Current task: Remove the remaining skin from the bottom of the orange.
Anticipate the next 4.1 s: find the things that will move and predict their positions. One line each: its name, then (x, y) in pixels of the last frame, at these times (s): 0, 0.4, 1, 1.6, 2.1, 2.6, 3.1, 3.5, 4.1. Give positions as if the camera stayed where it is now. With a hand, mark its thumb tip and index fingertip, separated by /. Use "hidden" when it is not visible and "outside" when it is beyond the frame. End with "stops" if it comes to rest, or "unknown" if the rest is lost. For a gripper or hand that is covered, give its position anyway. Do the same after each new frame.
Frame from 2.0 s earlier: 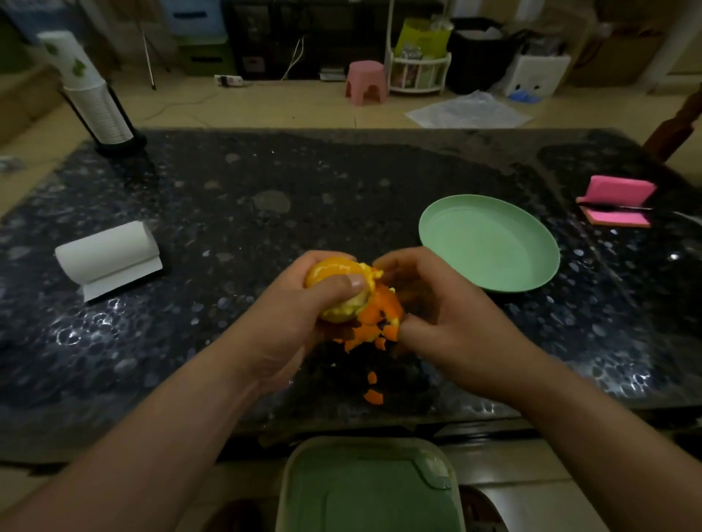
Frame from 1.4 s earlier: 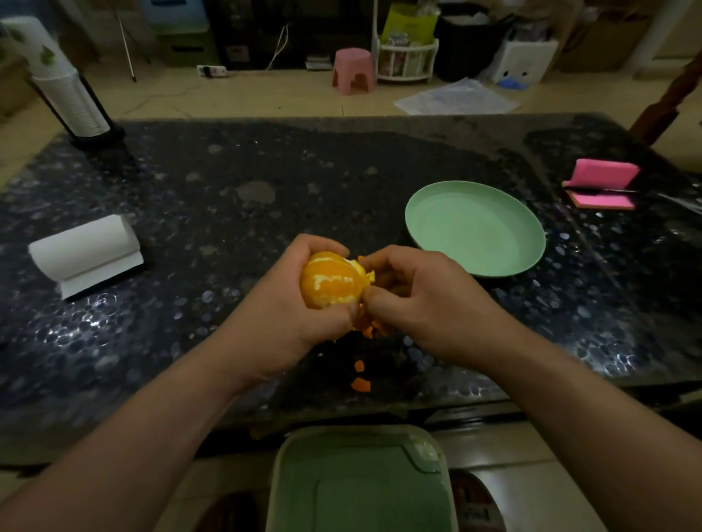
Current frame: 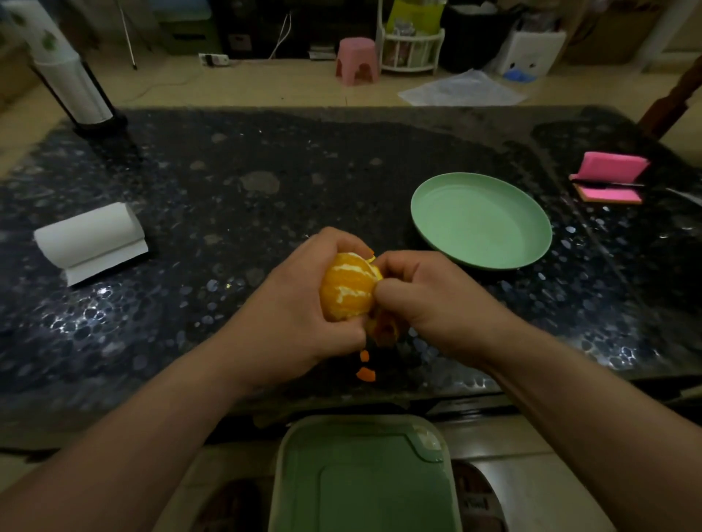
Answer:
peeled orange: (350, 286) (335, 281) (325, 284) (299, 261) (295, 264) (315, 258) (316, 258) (320, 260) (314, 270)
left hand: (369, 329)/(373, 259) (345, 319)/(357, 254) (326, 284)/(358, 272) (312, 257)/(332, 262) (302, 250)/(326, 258) (330, 250)/(334, 246) (323, 251)/(345, 255) (324, 250)/(348, 255) (316, 263)/(343, 270)
right hand: (377, 299)/(361, 299) (371, 300)/(361, 307) (375, 297)/(351, 307) (360, 284)/(341, 304) (335, 265)/(335, 241) (325, 273)/(344, 260) (345, 268)/(346, 255) (359, 270)/(349, 256) (369, 277)/(355, 270)

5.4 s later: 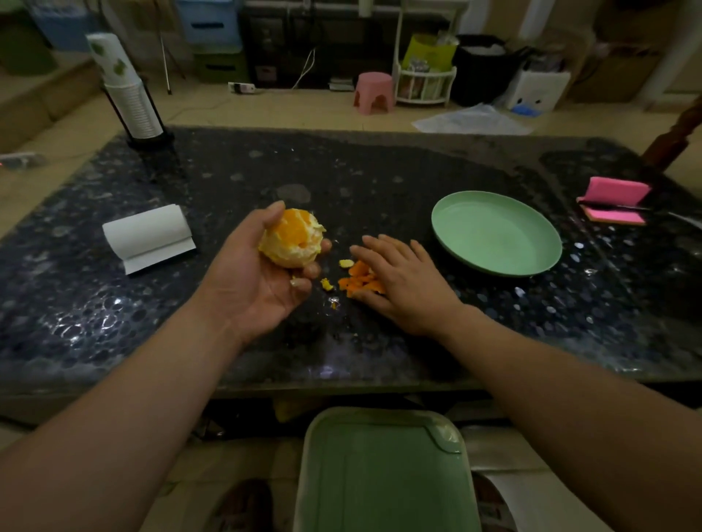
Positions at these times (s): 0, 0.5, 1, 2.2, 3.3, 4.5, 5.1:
peeled orange: (291, 238) (282, 227) (291, 226) (301, 226) (373, 243) (370, 245) (372, 253)
pile of orange peel scraps: (360, 279) (372, 267) (383, 255) (409, 255) (406, 250) stops
left hand: (288, 210)/(321, 229) (276, 199)/(311, 217) (287, 199)/(318, 216) (296, 199)/(331, 217) (378, 215)/(389, 239) (369, 218)/(387, 236) (374, 227)/(390, 243)
right hand: (355, 292)/(355, 249) (333, 265)/(330, 251) (393, 270)/(407, 237) (329, 264)/(327, 247) (415, 266)/(425, 286) (401, 248)/(398, 248) (407, 251)/(416, 260)

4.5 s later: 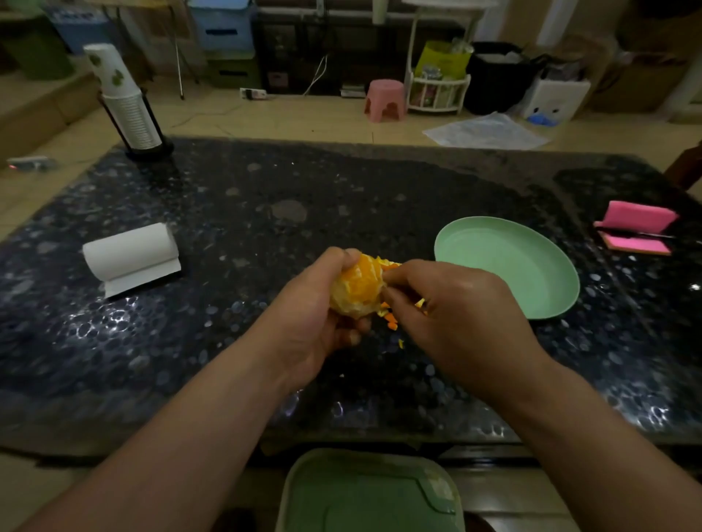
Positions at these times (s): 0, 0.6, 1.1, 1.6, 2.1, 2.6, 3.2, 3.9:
peeled orange: (356, 285) (358, 295) (349, 301) (334, 294) (334, 285) (353, 274) (359, 274) (360, 275)
left hand: (356, 255)/(377, 274) (361, 266)/(379, 283) (356, 277)/(367, 302) (334, 266)/(360, 290) (330, 258)/(359, 281) (343, 252)/(385, 273) (345, 255)/(380, 270) (375, 266)/(378, 270)
right hand: (390, 291)/(388, 289) (396, 295)/(407, 306) (389, 309)/(396, 320) (409, 280)/(401, 285) (407, 284)/(397, 280) (370, 299)/(381, 308) (381, 301)/(384, 320) (390, 293)/(395, 309)

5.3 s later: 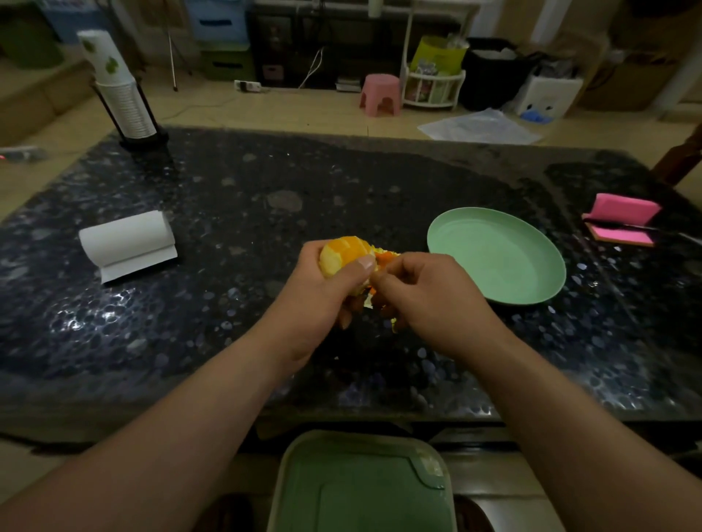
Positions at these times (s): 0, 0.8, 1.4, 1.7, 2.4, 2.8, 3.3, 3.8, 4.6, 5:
peeled orange: (347, 262) (350, 258) (342, 266) (341, 262) (347, 260) (341, 264) (329, 258) (309, 250) (328, 262) (337, 264)
left hand: (367, 255)/(353, 245) (363, 246)/(365, 250) (355, 254)/(352, 256) (357, 251)/(351, 248) (357, 254)/(352, 249) (339, 242)/(371, 260) (322, 234)/(362, 251) (298, 225)/(350, 240) (320, 238)/(357, 259) (331, 243)/(366, 255)
right hand: (376, 274)/(378, 295) (380, 273)/(385, 286) (390, 261)/(384, 275) (370, 271)/(372, 285) (374, 276)/(382, 289) (375, 272)/(376, 283) (384, 271)/(385, 283) (392, 269)/(391, 285) (405, 284)/(399, 272) (375, 268)/(373, 273)

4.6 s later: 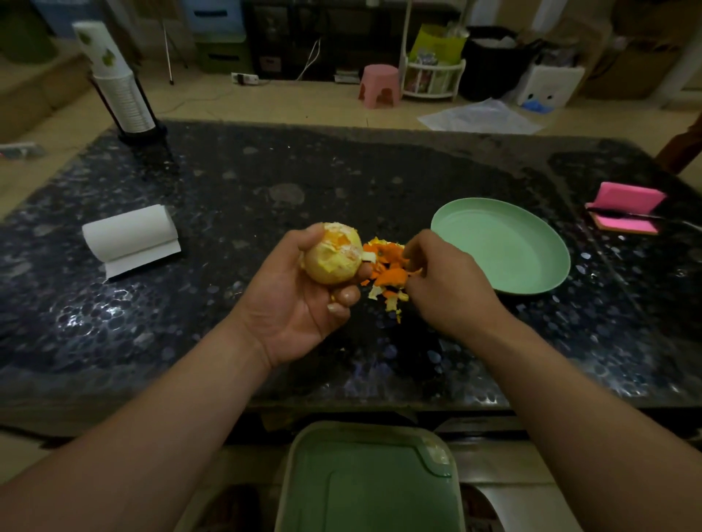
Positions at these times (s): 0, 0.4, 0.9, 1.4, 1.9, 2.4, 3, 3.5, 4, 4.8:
peeled orange: (333, 253) (343, 255) (344, 245) (348, 254) (340, 260) (342, 262) (346, 261) (348, 262) (349, 261) (343, 266)
left hand: (326, 229)/(362, 250) (337, 234)/(371, 246) (325, 224)/(364, 235) (343, 228)/(363, 240) (335, 238)/(367, 248) (335, 240)/(364, 250) (350, 239)/(363, 246) (358, 242)/(346, 240) (349, 246)/(373, 251) (345, 250)/(371, 258)
right hand: (410, 274)/(403, 263) (380, 258)/(379, 263) (369, 261)/(375, 262) (380, 263)/(391, 274) (405, 249)/(405, 259) (397, 251)/(402, 260) (374, 267)/(380, 264) (384, 260)/(391, 270) (391, 259)/(390, 265) (405, 260)/(402, 267)

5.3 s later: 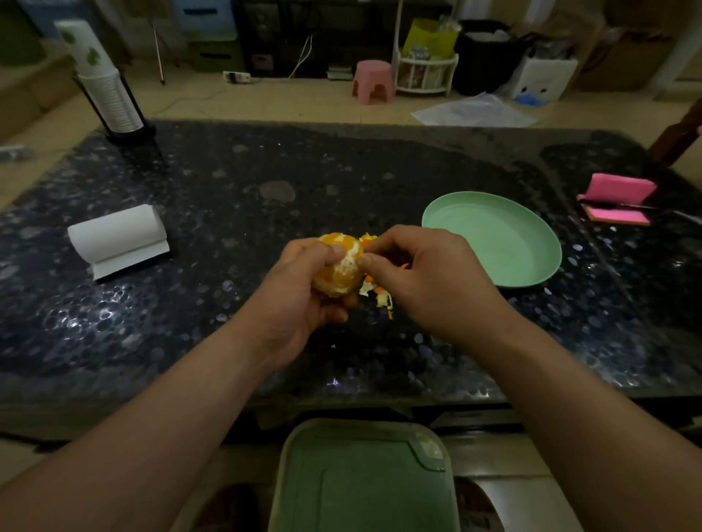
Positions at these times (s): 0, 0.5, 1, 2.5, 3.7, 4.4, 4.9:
left hand: (344, 248)/(339, 247) (346, 255)/(341, 251) (344, 253)/(338, 245) (356, 263)/(339, 250) (330, 252)/(353, 257) (345, 265)/(348, 258) (340, 262)/(367, 267)
right hand: (363, 258)/(364, 256) (374, 259)/(382, 270) (370, 262)/(370, 263) (377, 268)/(389, 283) (367, 266)/(369, 257) (374, 272)/(384, 279) (380, 265)/(387, 270)

